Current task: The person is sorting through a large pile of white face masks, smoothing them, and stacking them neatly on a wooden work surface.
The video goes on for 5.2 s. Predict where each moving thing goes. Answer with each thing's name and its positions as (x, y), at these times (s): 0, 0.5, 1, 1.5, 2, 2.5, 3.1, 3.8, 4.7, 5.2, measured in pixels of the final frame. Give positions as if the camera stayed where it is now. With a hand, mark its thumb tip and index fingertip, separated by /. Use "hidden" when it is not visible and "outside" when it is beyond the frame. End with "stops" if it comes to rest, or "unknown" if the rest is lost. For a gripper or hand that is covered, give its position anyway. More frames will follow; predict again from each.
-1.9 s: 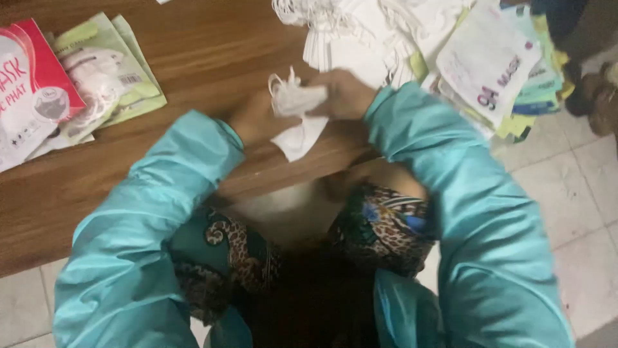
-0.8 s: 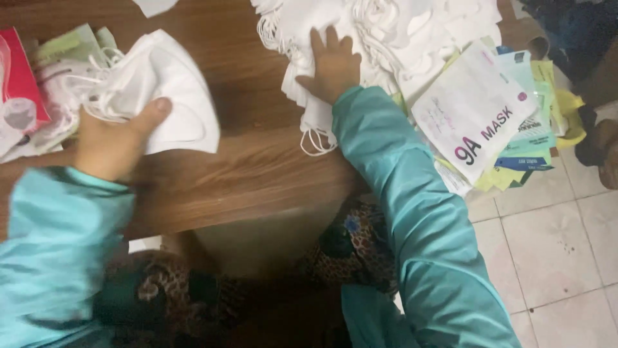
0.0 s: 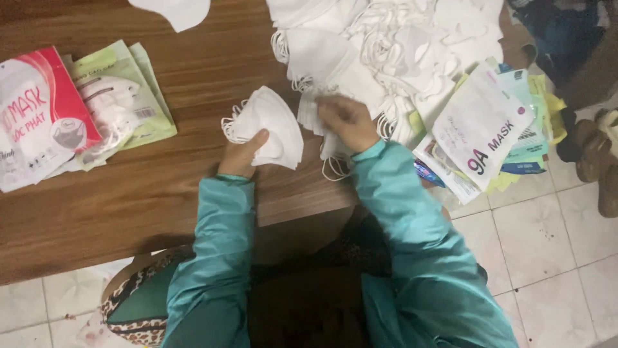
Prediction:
stack of white face masks: (270, 128) (282, 143) (281, 144) (286, 148) (287, 147) (286, 148) (285, 146) stops
left hand: (268, 133)/(256, 114) (276, 149)/(276, 129) (278, 145)/(283, 128) (277, 150)/(281, 134) (279, 149)/(279, 136) (275, 151)/(275, 141) (274, 148)/(279, 134) (271, 148)/(279, 133) (271, 143)/(279, 128) (269, 153)/(276, 138)
right hand: (318, 107)/(316, 98) (308, 137)/(305, 127) (306, 139)/(303, 119) (312, 139)/(305, 130) (313, 140)/(310, 125) (304, 140)/(300, 124) (303, 143)/(294, 131) (309, 138)/(300, 127) (301, 143)/(299, 122) (304, 139)/(302, 116)

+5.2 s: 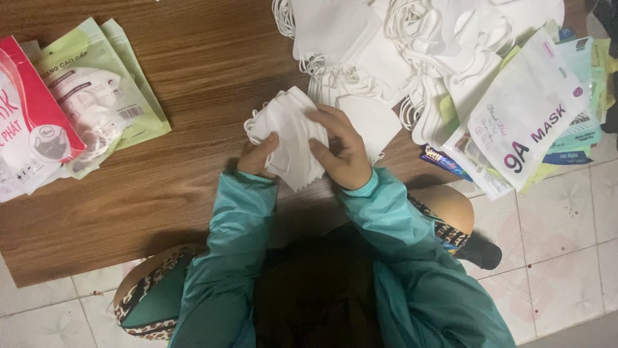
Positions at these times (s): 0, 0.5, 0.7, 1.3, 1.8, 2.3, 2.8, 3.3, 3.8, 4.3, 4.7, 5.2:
stack of white face masks: (292, 135) (292, 135) (293, 136) (296, 137) (297, 135) (209, 147) (188, 136) (146, 191) (279, 136) (385, 102) (381, 99) (382, 104)
white 9A MASK pouch: (528, 107) (528, 107) (528, 107) (528, 107) (528, 107) (528, 107) (465, 56) (316, 139) (255, 156) (262, 131) (246, 163) (243, 156)
left hand: (272, 144)/(279, 127) (276, 139)/(282, 118) (276, 142)/(282, 122) (278, 142)/(284, 121) (288, 131)/(295, 109) (200, 148)/(209, 142) (166, 143)/(177, 135) (211, 135)/(212, 120) (301, 149)/(267, 111) (308, 138)/(278, 111) (262, 173)/(269, 163) (306, 164)/(293, 128)
right hand: (312, 138)/(309, 113) (309, 142)/(309, 117) (314, 136)/(311, 111) (315, 134)/(308, 119) (310, 140)/(318, 101) (319, 131)/(312, 119) (417, 104)/(423, 91) (313, 111)/(310, 86) (292, 147)/(282, 106) (381, 98)/(396, 75) (383, 105)/(403, 85) (379, 108)/(400, 89)

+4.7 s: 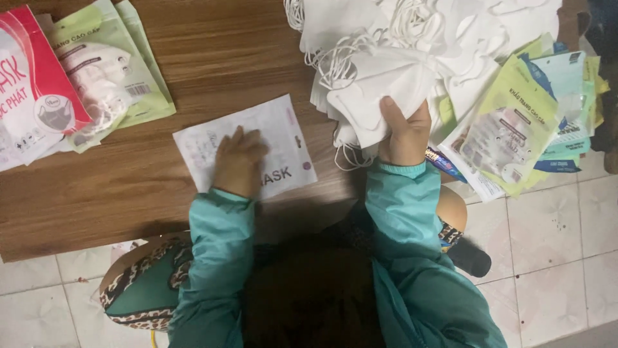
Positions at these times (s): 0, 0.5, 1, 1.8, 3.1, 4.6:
stack of white face masks: (380, 91) (381, 96) (384, 102) (292, 201) (285, 136) hidden
white 9A MASK pouch: (245, 150) (244, 142) (234, 143) (250, 146) (267, 127) (215, 46)
left hand: (261, 161)/(268, 151) (304, 154)/(294, 118) (282, 137)/(272, 125) (290, 153)/(300, 142) (300, 148)/(282, 140) (231, 98)/(184, 83)
right hand: (381, 96)/(401, 79) (378, 99)/(398, 82) (386, 100)/(402, 77) (303, 204)/(295, 196) (300, 158)/(296, 148) (343, 116)/(342, 105)

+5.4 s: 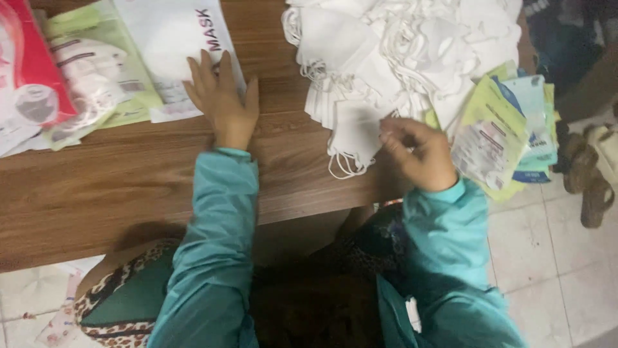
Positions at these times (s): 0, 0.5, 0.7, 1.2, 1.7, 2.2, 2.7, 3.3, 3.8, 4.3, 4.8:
white 9A MASK pouch: (179, 53) (191, 51) stops
white folded face mask: (328, 37) (328, 37) (326, 32) (319, 86) (309, 108) (309, 110) (306, 116) (309, 112) (310, 113) (292, 100) (294, 100)
white folded face mask: hidden hidden hidden (349, 36) (349, 36) (347, 41) (333, 86) (314, 106) (316, 109) hidden hidden
white folded face mask: (356, 130) (356, 130) (356, 130) (356, 130) (356, 130) (356, 130) (356, 130) (356, 130) (356, 130) (356, 130) (373, 126)
left hand: (255, 79)/(227, 55) (289, 98)/(293, 90) (288, 99)/(291, 93) (281, 91)/(272, 73) (281, 95)/(288, 91) (281, 95)/(289, 92) (281, 94)/(290, 92) (279, 92)/(294, 92) (281, 93)/(297, 94) (260, 90)/(269, 79) (262, 90)/(270, 79)
right hand: (381, 137)/(381, 124) (345, 39)/(355, 24) (332, 48)/(348, 7) (333, 85)/(333, 75) (348, 55)/(365, 25) (368, 58)/(360, 48) (354, 98)/(354, 89) (340, 122)/(334, 113) (338, 124)/(332, 119) (361, 110)/(367, 99) (372, 116)/(376, 107)

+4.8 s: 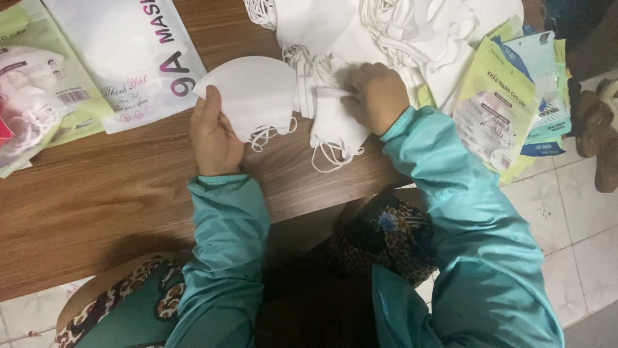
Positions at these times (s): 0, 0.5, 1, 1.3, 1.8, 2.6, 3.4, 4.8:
white folded face mask: (249, 95) (254, 98) (258, 100) (258, 101) (258, 100) (265, 107) (290, 121) (287, 117)
white folded face mask: (338, 116) (339, 85) (338, 85) (336, 87) (335, 86) (325, 93) (299, 129) (291, 118)
left hand: (211, 88)/(222, 74) (217, 89)/(227, 78) (223, 90)/(232, 78) (224, 90)/(233, 79) (226, 90)/(233, 77) (241, 94)/(248, 84) (273, 110)/(282, 102) (258, 100)/(268, 92)
right hand: (347, 98)/(350, 88) (348, 79)/(354, 57) (348, 82)/(355, 58) (349, 79)/(352, 69) (342, 83)/(347, 52) (343, 68)/(355, 65) (294, 107)/(298, 100) (297, 101)/(299, 96)

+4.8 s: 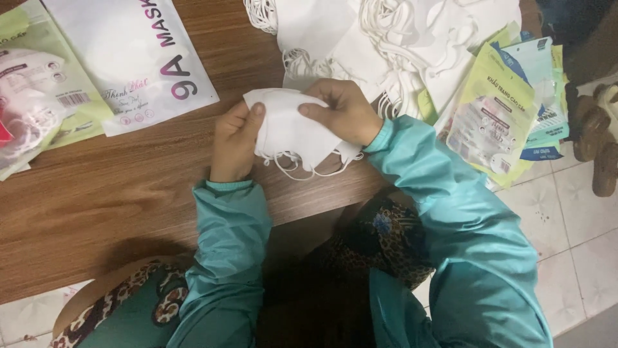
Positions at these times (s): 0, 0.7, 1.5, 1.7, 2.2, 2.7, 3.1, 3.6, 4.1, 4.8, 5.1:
white folded face mask: (288, 122) (253, 99) (256, 100) stops
white folded face mask: (349, 149) (339, 123) (348, 84) (344, 82) (345, 74) (344, 79) (345, 77) (340, 83) stops
left hand: (259, 105)/(269, 97) (214, 89)/(229, 77) (220, 92)/(229, 77) stops
right hand: (298, 106)/(300, 100) (350, 110)/(358, 89) (367, 71)/(376, 51) (352, 85)/(364, 55) (355, 87)/(359, 65) (365, 77)/(366, 59) (375, 71)/(370, 62) (354, 80)/(356, 51) (355, 82)/(354, 50) (357, 74)/(361, 57) (359, 62)/(353, 54)

